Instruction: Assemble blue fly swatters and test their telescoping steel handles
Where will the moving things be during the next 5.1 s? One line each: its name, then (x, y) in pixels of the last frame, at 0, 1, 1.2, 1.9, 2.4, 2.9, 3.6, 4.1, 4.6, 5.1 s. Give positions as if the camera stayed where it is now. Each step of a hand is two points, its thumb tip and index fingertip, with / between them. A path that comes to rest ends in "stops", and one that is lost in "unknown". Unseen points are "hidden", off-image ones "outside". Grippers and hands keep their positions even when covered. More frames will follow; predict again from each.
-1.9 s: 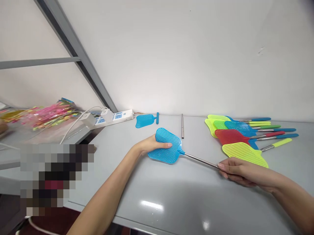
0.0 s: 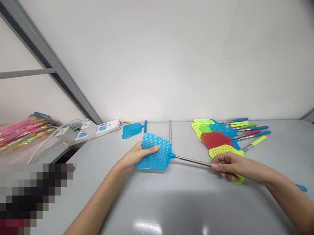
blue fly swatter with steel shaft and blue grip: (191, 161) (185, 155) (184, 156) (187, 155) (190, 160) (187, 158) (188, 155) (189, 156) (190, 158) (191, 159)
left hand: (160, 147)/(161, 147) (152, 141)/(153, 142) (153, 141)/(154, 143) (155, 143)/(156, 144) (159, 146)/(159, 145) (154, 144)/(155, 144) (156, 144)/(159, 145) (156, 144)/(160, 145) (160, 145)/(161, 145) (160, 145)/(161, 145)
right hand: (212, 166)/(220, 172) (216, 162)/(224, 169) (215, 161)/(223, 169) (212, 158)/(227, 168) (216, 165)/(229, 172) (215, 165)/(224, 172) (218, 156)/(226, 166) (217, 158)/(223, 168) (218, 159)/(231, 171) (219, 161)/(231, 173)

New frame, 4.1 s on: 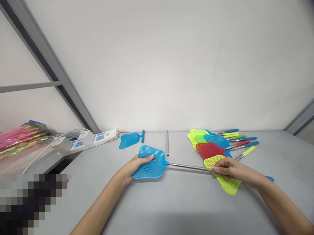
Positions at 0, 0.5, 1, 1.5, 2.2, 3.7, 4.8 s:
blue fly swatter with steel shaft and blue grip: (185, 166) (187, 169) (188, 169) (189, 171) (190, 170) (195, 174) (194, 171)
left hand: (155, 155)/(158, 156) (158, 156)/(159, 156) (158, 156)/(159, 156) (157, 159)/(158, 157) (158, 158)/(160, 157) (163, 161)/(166, 160) (163, 163)/(167, 158)
right hand: (212, 169)/(219, 179) (213, 170)/(226, 182) (214, 172)/(226, 184) (214, 173)/(224, 185) (214, 174)/(221, 187) (211, 176)/(218, 184) (215, 175)/(223, 180)

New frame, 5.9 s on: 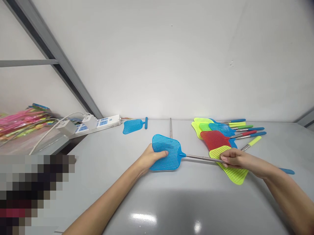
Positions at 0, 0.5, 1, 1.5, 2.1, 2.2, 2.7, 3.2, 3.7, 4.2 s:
blue fly swatter with steel shaft and blue grip: (201, 158) (204, 162) (206, 161) (202, 157) (202, 158) (203, 158) (201, 157) (202, 159) (204, 166) (204, 162)
left hand: (171, 152)/(172, 146) (173, 154)/(171, 148) (175, 155)/(174, 149) (174, 152)/(174, 146) (173, 153)/(173, 148) (173, 153)/(173, 148) (172, 153)/(171, 147) (173, 154)/(172, 148) (174, 158)/(174, 152) (173, 153)/(174, 151)
right hand: (219, 159)/(232, 166) (224, 169)/(233, 166) (222, 162)/(229, 171) (215, 162)/(223, 164) (214, 161)/(222, 164) (215, 161)/(222, 164) (213, 160)/(222, 166) (213, 159)/(222, 171) (213, 163)/(221, 177) (211, 168)/(221, 171)

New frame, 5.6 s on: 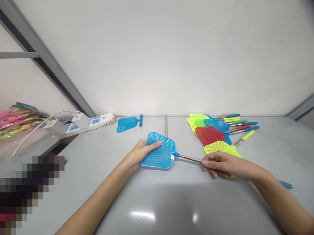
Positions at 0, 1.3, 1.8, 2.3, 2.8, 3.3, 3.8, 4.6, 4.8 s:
blue fly swatter with steel shaft and blue grip: (194, 160) (198, 163) (202, 166) (194, 158) (181, 151) (184, 152) (182, 159) (173, 166) (171, 167)
left hand: (162, 142)/(164, 144) (165, 143)/(163, 148) (169, 147)/(169, 151) (162, 139)/(160, 144) (150, 135)/(148, 134) (153, 136)/(145, 125) (187, 163)/(190, 158) (185, 168)/(178, 170) (185, 170)/(179, 172)
right hand: (203, 162)/(206, 172) (211, 167)/(219, 174) (206, 167)/(215, 177) (205, 161)/(203, 171) (214, 162)/(215, 168) (217, 163)/(214, 166) (217, 168)/(215, 172) (218, 166)/(235, 170) (215, 165)/(232, 171)

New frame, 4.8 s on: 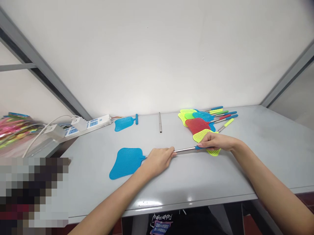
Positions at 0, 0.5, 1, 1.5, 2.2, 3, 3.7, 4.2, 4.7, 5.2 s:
blue fly swatter with steel shaft and blue grip: (164, 153) (165, 153) (165, 152) (164, 151) (161, 154) (159, 151) (157, 149) (156, 146) (155, 151) (158, 155)
left hand: (177, 154)/(172, 157) (177, 154)/(172, 157) (176, 152)/(172, 157) (175, 150)/(173, 155) (173, 151)/(169, 158) (172, 150)/(168, 155) (171, 148)/(167, 152) (166, 144)/(159, 150) (165, 148)/(160, 157) (169, 153)/(164, 160)
right hand: (198, 146)/(212, 149) (197, 145)/(200, 156) (195, 145)/(196, 155) (197, 150)/(199, 153) (197, 140)/(207, 146) (194, 138)/(205, 145) (192, 136)/(195, 147) (190, 139)/(196, 144) (189, 140)/(195, 144) (194, 143)/(199, 152)

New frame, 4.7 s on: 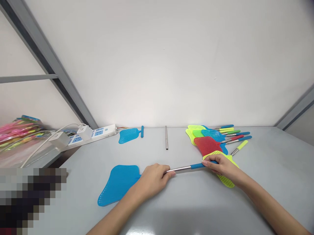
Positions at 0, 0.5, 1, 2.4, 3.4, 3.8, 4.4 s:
blue fly swatter with steel shaft and blue grip: (162, 172) (164, 178) (165, 177) (154, 177) (153, 166) (157, 172) (159, 173)
left hand: (173, 170)/(167, 180) (178, 177)/(171, 185) (178, 175)/(172, 183) (168, 174)/(167, 179) (168, 166)/(163, 172) (171, 173)/(167, 179) (175, 175)/(172, 180)
right hand: (201, 163)/(209, 169) (208, 168)/(213, 180) (206, 164)/(211, 176) (197, 157)/(204, 172) (194, 164)/(201, 175) (194, 166)/(201, 179) (196, 168)/(203, 182)

